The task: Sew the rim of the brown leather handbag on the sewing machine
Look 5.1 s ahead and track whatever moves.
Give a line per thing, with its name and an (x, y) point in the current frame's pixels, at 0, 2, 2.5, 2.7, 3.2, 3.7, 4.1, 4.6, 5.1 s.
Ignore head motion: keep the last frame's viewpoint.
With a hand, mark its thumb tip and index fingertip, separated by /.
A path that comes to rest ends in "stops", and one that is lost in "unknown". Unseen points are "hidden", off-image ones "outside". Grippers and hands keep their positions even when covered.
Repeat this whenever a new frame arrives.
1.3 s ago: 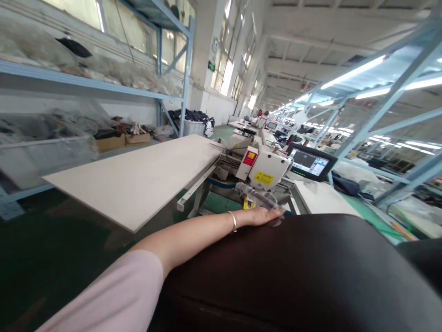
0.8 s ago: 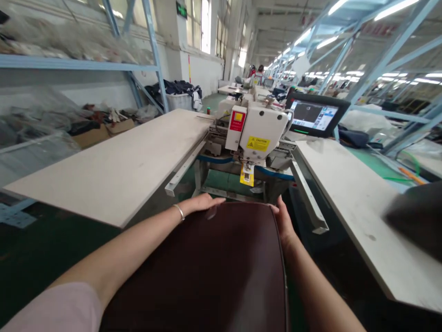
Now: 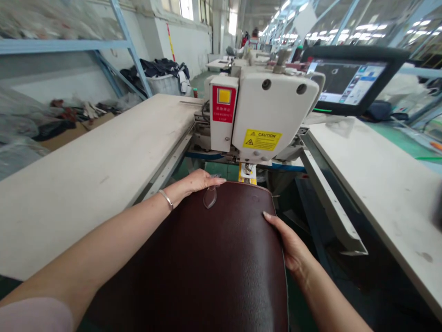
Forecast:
brown leather handbag: (204, 267) (212, 236) (213, 235) (213, 234) (210, 233) (210, 233) (209, 230) (208, 232) (207, 233)
left hand: (227, 181)/(208, 188) (222, 162)/(212, 173) (222, 162)/(212, 174) (222, 163)/(213, 174) (221, 163)/(212, 174) (222, 163)/(213, 175) (222, 161)/(213, 172) (222, 163)/(212, 175) (216, 164)/(208, 178)

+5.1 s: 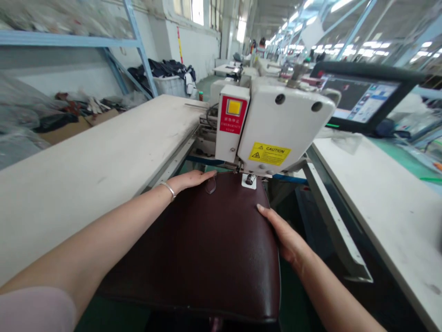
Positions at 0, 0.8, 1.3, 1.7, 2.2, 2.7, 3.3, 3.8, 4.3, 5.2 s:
brown leather handbag: (204, 247) outside outside outside outside (280, 289) (265, 238) stops
left hand: (218, 172)/(208, 186) (208, 224)/(187, 237) unknown
right hand: (258, 206)/(253, 207) (259, 323)/(256, 302) (233, 254)/(236, 236) (231, 229)/(234, 228) (271, 243)/(274, 242) (277, 211)/(290, 217) (273, 179)/(284, 187) (272, 180)/(283, 188) (273, 180)/(279, 188) (271, 180)/(278, 188)

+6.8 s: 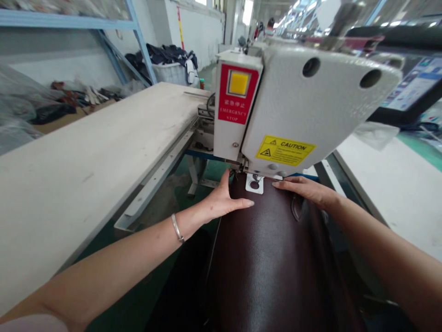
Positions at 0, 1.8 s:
brown leather handbag: (278, 260) (282, 269)
left hand: (254, 203)/(231, 168) (257, 214)/(248, 195)
right hand: (274, 183)/(275, 189) (283, 187)/(286, 182)

